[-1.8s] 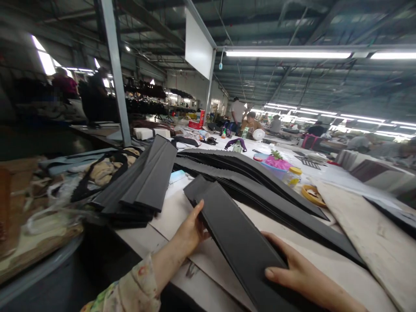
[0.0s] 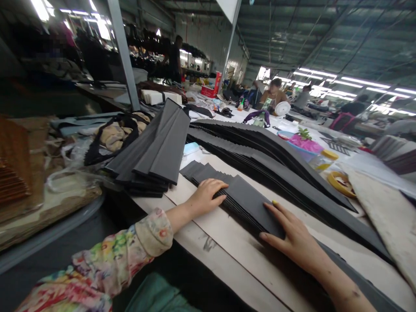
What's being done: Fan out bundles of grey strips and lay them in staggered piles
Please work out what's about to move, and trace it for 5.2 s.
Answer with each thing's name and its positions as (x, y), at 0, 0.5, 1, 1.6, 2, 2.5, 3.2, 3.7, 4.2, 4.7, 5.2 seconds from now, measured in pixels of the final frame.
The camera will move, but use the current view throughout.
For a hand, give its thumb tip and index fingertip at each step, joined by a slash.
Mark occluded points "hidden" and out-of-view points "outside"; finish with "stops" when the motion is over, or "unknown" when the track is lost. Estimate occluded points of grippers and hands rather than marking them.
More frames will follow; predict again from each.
left hand: (225, 197)/(229, 188) (224, 197)/(233, 187) (224, 197)/(232, 188) (224, 196)/(230, 183) (223, 196)/(230, 182) (223, 197)/(230, 182) (222, 198)/(225, 189) (215, 191)/(218, 185) (239, 202)/(245, 195) (221, 195)/(224, 185) (218, 196)/(224, 183)
right hand: (264, 233)/(266, 206) (271, 241)/(270, 212) (267, 236)/(269, 214) (270, 233)/(265, 215) (285, 244)/(266, 221) (288, 247)/(269, 223) (267, 240)/(271, 220) unknown

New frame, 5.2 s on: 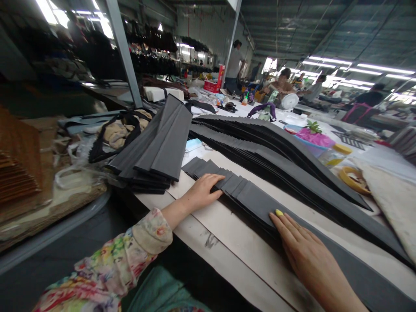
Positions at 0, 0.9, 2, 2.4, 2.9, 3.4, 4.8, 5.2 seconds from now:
bundle of long grey strips: (276, 215) (277, 216) (280, 217) (277, 213) (277, 213) (277, 214) (282, 218) (285, 219)
left hand: (220, 192)/(226, 179) (219, 179)/(226, 170) (240, 205)/(243, 201) (217, 190)/(219, 181) (212, 191)/(213, 179) (217, 178)/(217, 173) (207, 182)/(211, 175) (208, 184)/(210, 180)
right hand: (289, 240)/(272, 218) (274, 239)/(272, 217) (276, 230)/(268, 208) (276, 234)/(265, 214) (268, 238)/(267, 213) (269, 237)/(268, 212) (277, 238)/(270, 216) (273, 239)/(271, 216)

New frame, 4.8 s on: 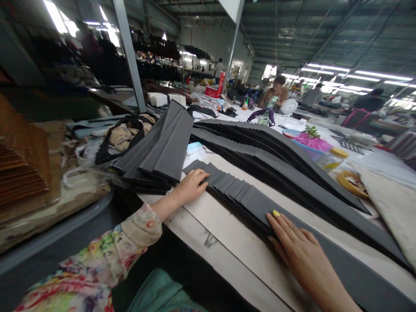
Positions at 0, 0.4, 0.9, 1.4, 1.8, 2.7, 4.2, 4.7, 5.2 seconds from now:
bundle of long grey strips: (280, 218) (284, 220) (293, 225) (311, 241) (340, 265) (349, 211) hidden (372, 229) (289, 149)
left hand: (207, 183)/(211, 177) (209, 186)/(210, 182) (211, 173)/(209, 172) (222, 168)/(216, 175) (256, 197)/(256, 207) (272, 194)/(270, 195) (238, 185)/(252, 156) (292, 205)/(318, 201) (235, 134)/(249, 127)

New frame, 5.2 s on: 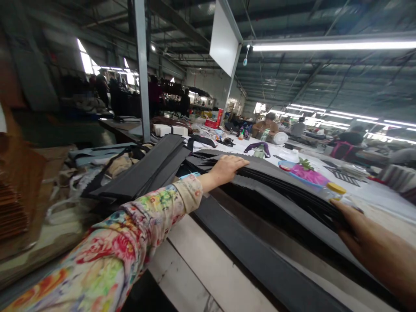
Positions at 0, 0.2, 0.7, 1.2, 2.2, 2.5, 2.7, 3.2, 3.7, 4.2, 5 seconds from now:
bundle of long grey strips: (289, 189) (259, 164) (247, 167) (245, 177) (247, 178) (249, 178) (254, 182) stops
bundle of long grey strips: (254, 257) (254, 257) (254, 257) (254, 257) (254, 257) (254, 257) (254, 257) (265, 260) (265, 260) (260, 255) (270, 257)
criss-crossed stack of grey strip bundles: (144, 171) (144, 171) (144, 171) (144, 171) (137, 169) (139, 168) (149, 181) stops
left hand: (236, 169)/(249, 164) (218, 151)/(228, 145) (210, 154)/(218, 152) (210, 164)/(218, 160) (178, 168)/(181, 163) (180, 170)/(182, 164) (195, 174)/(198, 169) (221, 204)/(221, 203) (219, 196)/(221, 193) (215, 194)/(217, 196) (224, 203)/(228, 200)
right hand: (340, 225)/(334, 203) (288, 192)/(283, 175) (274, 187)/(267, 174) (277, 192)/(265, 181) (275, 199)/(262, 187) (273, 202)/(264, 189) (261, 214)/(258, 200) (236, 261)/(239, 227) (249, 266)/(247, 232) (250, 260)/(249, 232) (265, 237)/(263, 233)

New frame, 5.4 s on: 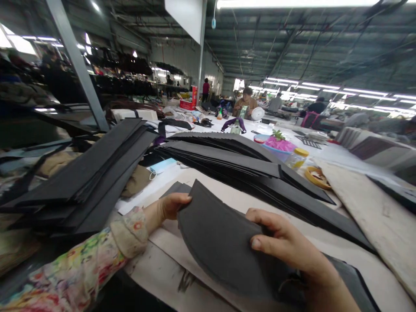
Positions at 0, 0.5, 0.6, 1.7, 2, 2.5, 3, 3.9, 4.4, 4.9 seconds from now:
bundle of long grey strips: (244, 256) (249, 229) (249, 229) (247, 238) (247, 238) (248, 235) stops
right hand: (249, 241)/(244, 237) (242, 206)/(240, 207) (241, 203)/(240, 210) (221, 226)/(211, 213) (223, 234)/(206, 219) (225, 232)/(211, 218) (214, 234)/(211, 217) (222, 231)/(211, 220) (219, 232)/(211, 218) (225, 233)/(212, 219)

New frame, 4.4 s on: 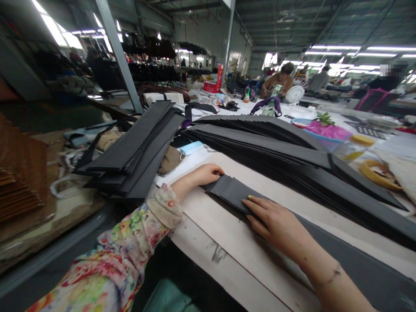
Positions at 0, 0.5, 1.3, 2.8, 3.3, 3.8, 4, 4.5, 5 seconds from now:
bundle of long grey strips: (287, 225) (287, 224) (288, 226) (283, 221) (280, 218) stops
left hand: (217, 177)/(225, 176) (215, 176)/(223, 174) (219, 173)/(223, 174) (210, 172)/(212, 170) (210, 168)/(214, 168) (217, 167)/(218, 170) (218, 167)/(220, 166) (212, 173)/(216, 168) (206, 166)/(210, 165)
right hand: (252, 217)/(243, 202) (258, 218)/(243, 203) (247, 220)/(242, 202) (252, 209)/(236, 195) (248, 208)/(233, 196) (241, 210)/(235, 196) (240, 210)/(236, 192) (249, 211)/(236, 196) (251, 212)/(238, 199)

